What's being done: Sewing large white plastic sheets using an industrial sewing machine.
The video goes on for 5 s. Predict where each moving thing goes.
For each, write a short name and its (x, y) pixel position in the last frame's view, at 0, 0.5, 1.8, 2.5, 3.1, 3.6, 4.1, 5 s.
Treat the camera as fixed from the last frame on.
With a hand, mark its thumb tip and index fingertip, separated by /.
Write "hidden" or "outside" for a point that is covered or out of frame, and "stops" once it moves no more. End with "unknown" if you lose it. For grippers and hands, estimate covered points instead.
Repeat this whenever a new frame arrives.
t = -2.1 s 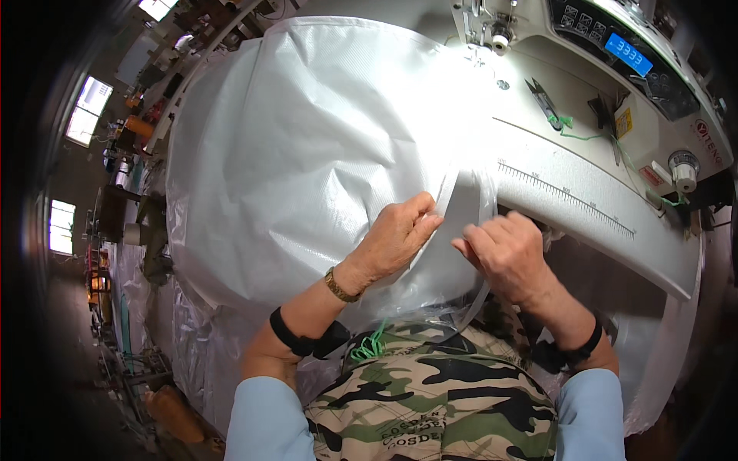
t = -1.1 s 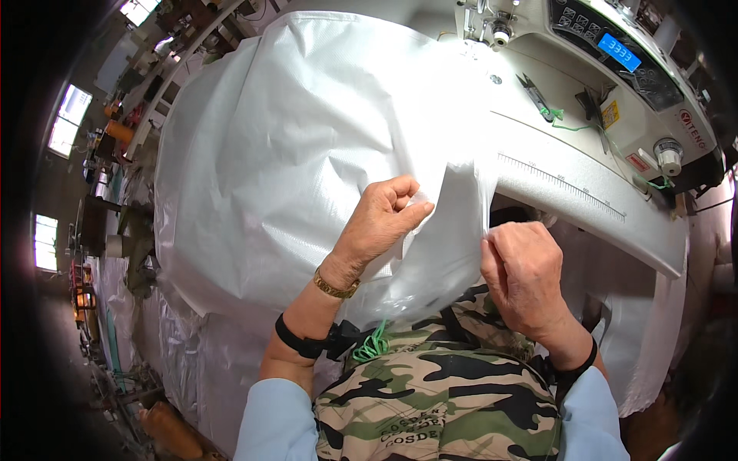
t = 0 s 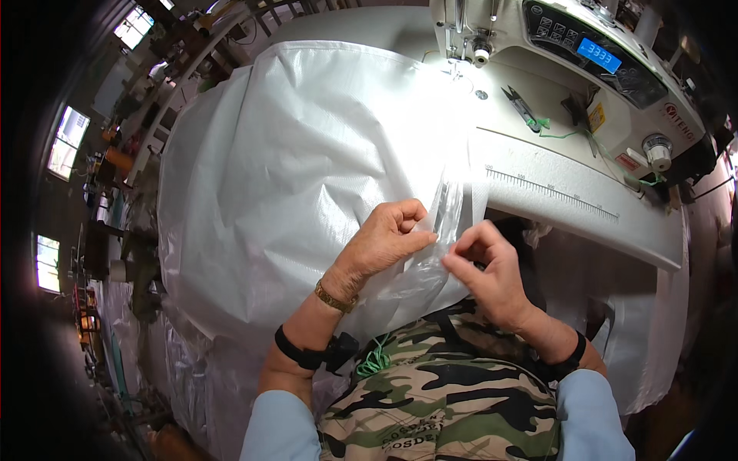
large white plastic sheet with clear liner: (321, 190) (323, 193) (327, 196) (325, 186) (334, 183) (335, 185) (328, 190) (312, 184)
left hand: (434, 235)/(429, 234) (438, 237)/(434, 229) (384, 221)/(378, 215) (429, 224)/(420, 233) (412, 209)/(414, 222) (413, 202)/(405, 210) (414, 202)/(415, 212) (421, 201)/(422, 212)
right hand: (444, 261)/(453, 251) (443, 227)/(427, 218) (448, 265)/(458, 251) (424, 260)/(437, 252) (406, 278)/(412, 272) (390, 273)/(392, 246) (465, 241)/(476, 224) (412, 256)/(419, 253)

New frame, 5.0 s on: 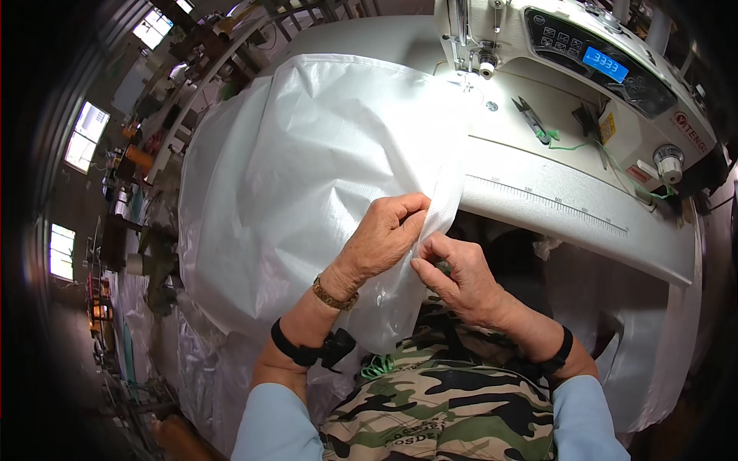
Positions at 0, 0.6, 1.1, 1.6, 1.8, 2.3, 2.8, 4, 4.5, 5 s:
large white plastic sheet with clear liner: (323, 194) (296, 187) (310, 179) (304, 188) (303, 187) (300, 185) (303, 187) (310, 194) stops
left hand: (428, 212)/(428, 223) (391, 177)/(383, 177) (388, 236)/(388, 234) (383, 226)/(381, 230) (384, 227)/(382, 231) (388, 230)/(385, 233) (391, 225)/(388, 232) (409, 248)/(413, 211) (420, 224)/(410, 219) (397, 225)/(401, 205)
right hand: (416, 265)/(424, 263) (363, 236)/(361, 225) (362, 276)/(361, 268) (464, 130)/(458, 121) (453, 162)/(440, 151) (469, 130)/(468, 124) (471, 127)/(469, 125) (463, 117)/(460, 114) (473, 123)/(464, 117) (471, 120)/(463, 118)

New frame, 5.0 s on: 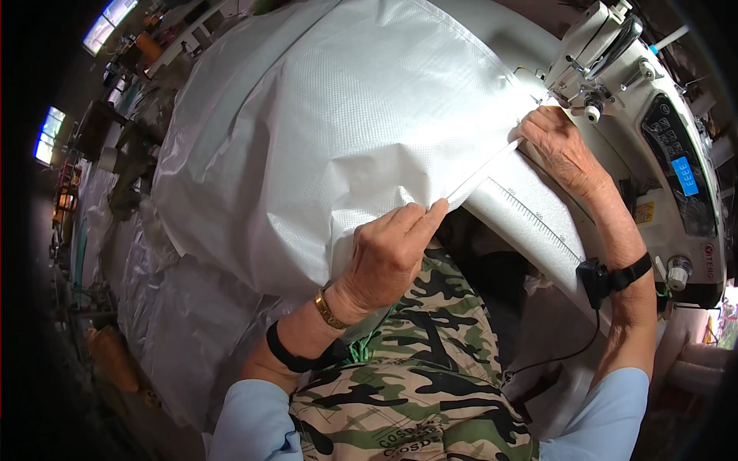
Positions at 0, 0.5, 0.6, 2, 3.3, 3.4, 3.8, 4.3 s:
large white plastic sheet with clear liner: (329, 144) (323, 145) (327, 148) (345, 150) (349, 122) (346, 123) (332, 137) (327, 148)
left hand: (425, 223)/(440, 205) (438, 235)/(451, 215) (461, 247)/(475, 228) (473, 246)/(480, 228) (515, 135)/(510, 135) (515, 136)/(513, 131) (428, 168)/(419, 119) unknown
right hand: (531, 140)/(525, 135) (526, 140)/(525, 136) (527, 137)/(524, 135) (523, 140)/(535, 134) (527, 140)/(525, 135) (528, 139)/(526, 133) (531, 138)/(538, 122) (373, 272)/(375, 260)

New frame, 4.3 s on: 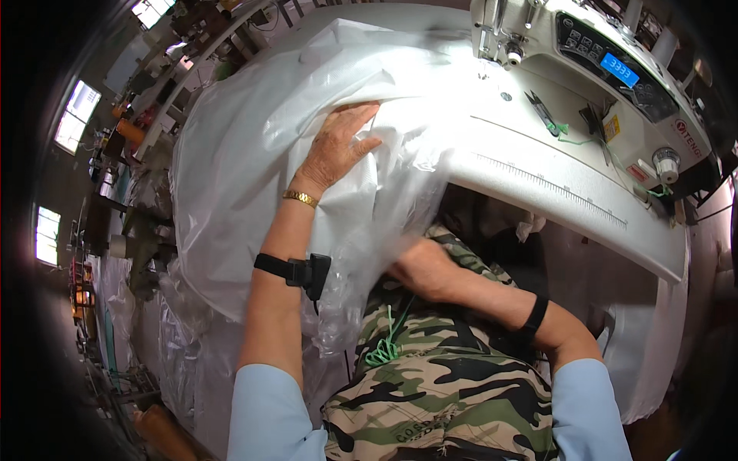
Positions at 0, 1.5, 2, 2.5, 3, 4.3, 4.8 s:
large white plastic sheet with clear liner: (317, 173) (346, 181) (334, 183) (341, 187) (347, 199) (366, 195) (365, 191)
right hand: (388, 268)/(387, 257) (465, 243)/(472, 245) (388, 261)/(385, 244) (365, 240)/(371, 228) (367, 296)/(353, 315) (468, 235)/(467, 211) (452, 287)/(471, 279)

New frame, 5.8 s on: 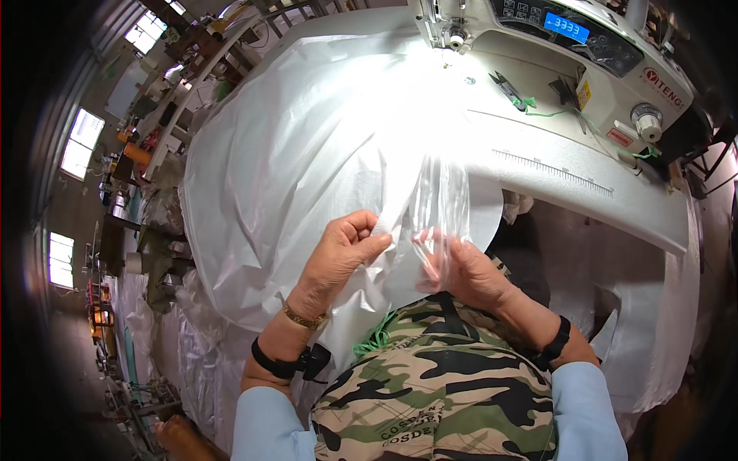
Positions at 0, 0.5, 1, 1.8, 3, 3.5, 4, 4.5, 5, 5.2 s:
large white plastic sheet with clear liner: (334, 184) (338, 188) (341, 188) (323, 181) (343, 172) (332, 178) (314, 182) (313, 182) (310, 162) (305, 140)
left hand: (388, 234)/(389, 235) (350, 236)/(354, 216) (349, 232)/(348, 218) (393, 244)/(385, 252) (347, 225)/(346, 228) (374, 243)/(374, 245) (393, 250)/(391, 253) (393, 255)/(393, 255) (319, 205)/(319, 206) (329, 195)/(324, 196)
right hand: (448, 236)/(415, 242) (433, 252)/(428, 250) (422, 239)/(417, 234) (413, 254)/(422, 262) (333, 273)/(330, 265) (470, 233)/(489, 233) (432, 282)/(445, 282) (391, 298)/(403, 293) (371, 210)/(374, 192) (274, 234)/(262, 228)

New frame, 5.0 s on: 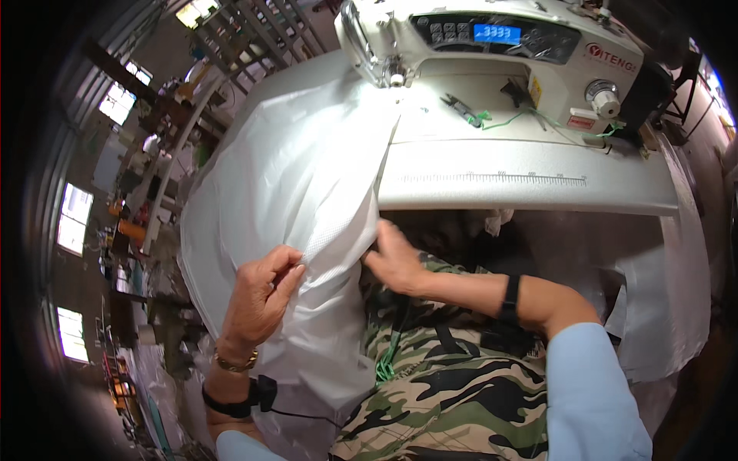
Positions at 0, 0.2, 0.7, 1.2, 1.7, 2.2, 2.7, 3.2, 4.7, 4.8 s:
large white plastic sheet with clear liner: (291, 225) (280, 207) (285, 229) (283, 245) (285, 239) (287, 236) (293, 225) (296, 213) (299, 208) (296, 205)
left hand: (304, 266)/(304, 266) (309, 257)/(305, 258) (365, 295)/(364, 292) (366, 293)/(360, 270) (358, 276)/(353, 269) (364, 284)/(364, 270) (396, 274)/(390, 277) (401, 196)/(397, 200) (282, 182)/(295, 167) (278, 179)/(295, 168)
right hand: (357, 256)/(358, 238) (273, 295)/(261, 291) (393, 260)/(397, 252) (389, 226)/(380, 216) (391, 211)/(388, 201) (391, 179)/(394, 153) (400, 156)/(409, 129) (401, 153)/(408, 123) (392, 297)/(379, 290) (383, 300)/(377, 294)

